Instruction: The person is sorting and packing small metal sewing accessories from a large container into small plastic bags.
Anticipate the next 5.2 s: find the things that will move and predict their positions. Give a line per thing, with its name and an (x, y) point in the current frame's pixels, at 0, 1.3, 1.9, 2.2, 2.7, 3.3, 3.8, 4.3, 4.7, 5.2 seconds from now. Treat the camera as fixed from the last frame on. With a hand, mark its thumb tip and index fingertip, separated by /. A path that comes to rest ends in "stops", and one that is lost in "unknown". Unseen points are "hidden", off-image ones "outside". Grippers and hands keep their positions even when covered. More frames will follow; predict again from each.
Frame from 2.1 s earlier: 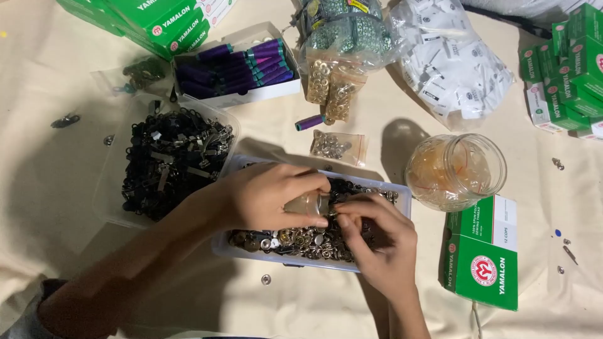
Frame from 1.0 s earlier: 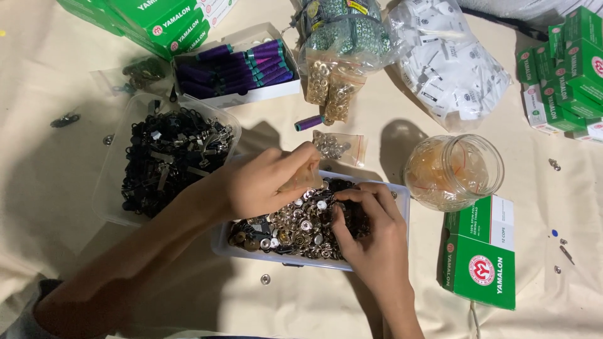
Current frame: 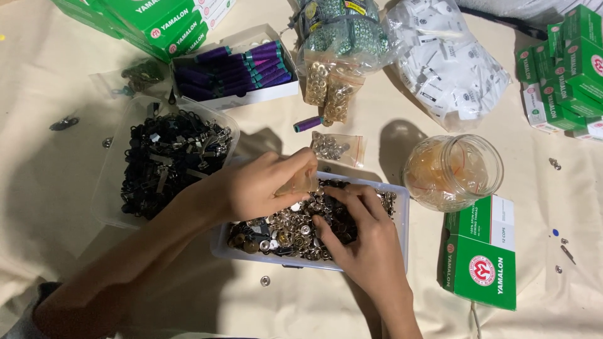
small clear plastic zip bag: (299, 183) (301, 175) (300, 175) (300, 177) (297, 170) (297, 209) (295, 203) (295, 200) (294, 210) (295, 196)
left hand: (304, 199)/(302, 183) (319, 188)/(310, 168) (315, 180)/(307, 166) (322, 183)/(314, 158) (317, 184)/(313, 154) (310, 234)/(304, 205) (311, 217)/(299, 200) (298, 208)/(303, 198) (301, 233)/(309, 205) (305, 201)/(312, 188)
right hand: (317, 218)/(324, 190) (278, 230)/(296, 187) (330, 219)/(330, 206) (306, 227)/(298, 202) (278, 232)/(275, 218) (350, 243)/(352, 225) (308, 227)/(320, 207) (324, 232)/(316, 201) (323, 223)/(320, 209) (326, 224)/(324, 207)

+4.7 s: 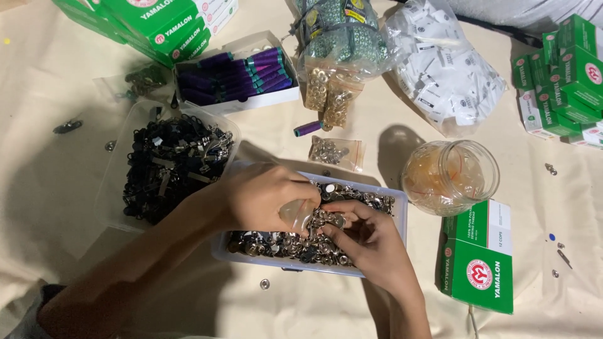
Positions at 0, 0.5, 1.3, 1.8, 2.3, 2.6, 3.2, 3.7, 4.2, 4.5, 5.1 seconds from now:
small clear plastic zip bag: (296, 214) (296, 200) (290, 208) (290, 208) (297, 192) (301, 194) (296, 196) (295, 189) (297, 199) (294, 202) (291, 205)
left hand: (303, 237)/(310, 210) (307, 206)/(314, 192) (295, 208)/(301, 209) (300, 211)/(294, 207) (316, 187)/(303, 178) (319, 200)/(302, 180) (309, 198)/(298, 203) (310, 178)/(290, 175) (318, 201)/(306, 199) (314, 220)/(299, 208) (298, 213)/(295, 211)
right hand: (324, 228)/(321, 213) (327, 228)/(326, 211) (342, 220)/(336, 203) (335, 225)/(336, 212) (332, 230)/(333, 227) (300, 252)/(298, 228) (328, 237)/(326, 228) (346, 217)/(352, 197) (319, 238)/(329, 205) (310, 247)/(328, 203) (337, 221)/(331, 210)

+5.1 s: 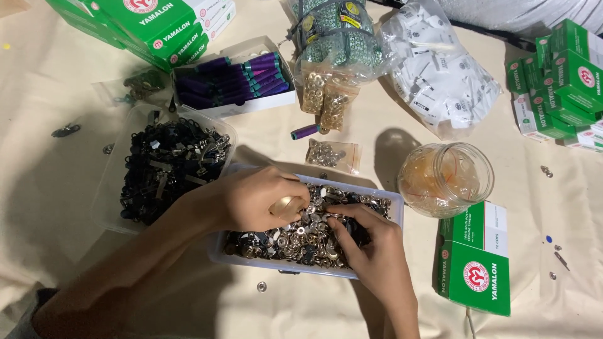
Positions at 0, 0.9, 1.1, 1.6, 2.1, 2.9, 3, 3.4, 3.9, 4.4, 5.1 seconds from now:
small clear plastic zip bag: (286, 206) (292, 216) (289, 211) (289, 212) (291, 216) (287, 210) (289, 212) (286, 211) (293, 220) (289, 220) (290, 215)
left hand: (294, 214)/(291, 213) (297, 208)/(291, 218) (302, 215)/(302, 205) (301, 213)/(294, 210) (302, 219)/(315, 209) (300, 226)/(310, 202) (301, 234)/(312, 204) (293, 205)/(294, 213) (295, 217)/(305, 221) (301, 226)/(308, 219) (304, 221)/(309, 211)
right hand: (332, 222)/(327, 211) (331, 225)/(327, 213) (337, 221)/(330, 205) (340, 218)/(337, 210) (329, 225)/(335, 222) (334, 225)/(336, 223) (336, 222)/(338, 222) (338, 223)/(340, 206) (335, 226)/(332, 210) (323, 232)/(322, 214) (332, 224)/(332, 220)

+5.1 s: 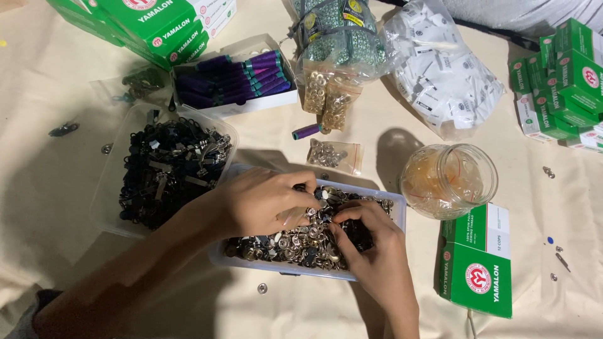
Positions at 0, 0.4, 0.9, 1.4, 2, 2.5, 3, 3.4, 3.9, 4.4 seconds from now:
small clear plastic zip bag: (291, 217) (291, 215) (318, 234) (311, 215) (314, 217) (349, 204) (345, 193) (339, 202) (329, 189) (333, 200)
left hand: (305, 223)/(310, 212) (309, 220)/(298, 211) (348, 266)/(354, 193) (156, 294)/(182, 239) (311, 249)/(279, 221) (365, 215)/(364, 199) (358, 203)/(345, 201) (347, 218)/(345, 203) (338, 197)/(335, 177) (339, 207)/(337, 202)
right hand: (334, 227)/(334, 222) (334, 225)/(331, 218) (335, 234)/(329, 219) (341, 219)/(344, 213) (345, 224)/(346, 220) (362, 215)/(368, 197) (348, 225)/(348, 204) (356, 218)/(355, 208) (363, 210)/(360, 198) (336, 236)/(333, 205)

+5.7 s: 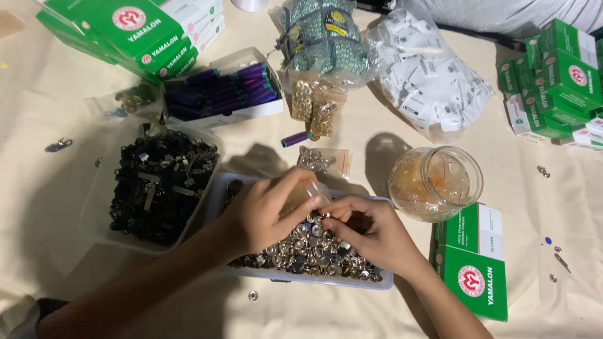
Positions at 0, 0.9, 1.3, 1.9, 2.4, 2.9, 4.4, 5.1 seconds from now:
small clear plastic zip bag: (307, 196) (307, 197) (306, 195) (303, 203) (307, 203) (310, 206) (300, 221) (301, 221)
left hand: (313, 201)/(316, 184) (310, 195)/(314, 194) (311, 198)/(310, 194) (314, 207)/(309, 202) (318, 215)/(321, 193) (319, 216)/(323, 199) (297, 220)/(297, 224) (306, 220)/(307, 223)
right hand: (329, 224)/(322, 211) (323, 229)/(318, 224) (324, 231)/(307, 221) (314, 232)/(310, 223) (329, 225)/(326, 223) (344, 212)/(336, 201) (320, 232)/(316, 223) (321, 233)/(317, 223)

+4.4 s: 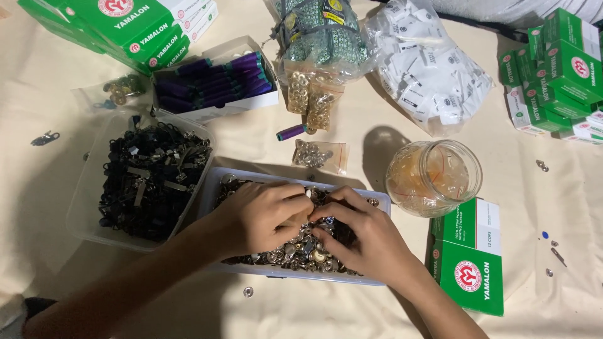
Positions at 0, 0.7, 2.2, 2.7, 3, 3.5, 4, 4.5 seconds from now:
small clear plastic zip bag: (296, 218) (296, 218) (294, 219) (299, 212) (303, 225) (318, 214) (297, 199) (290, 191)
left hand: (293, 217)/(292, 222) (302, 218)/(303, 221) (317, 236)/(315, 231) (320, 234)/(322, 203) (317, 241)/(333, 204) (319, 237)/(312, 218) (301, 192)/(291, 192) (300, 194)/(276, 175)
right hand: (316, 230)/(312, 221) (317, 231)/(313, 220) (320, 239)/(322, 223) (333, 223)/(332, 215) (330, 236)/(328, 227) (344, 219)/(340, 216) (319, 227)/(315, 212) (303, 263)/(314, 202)

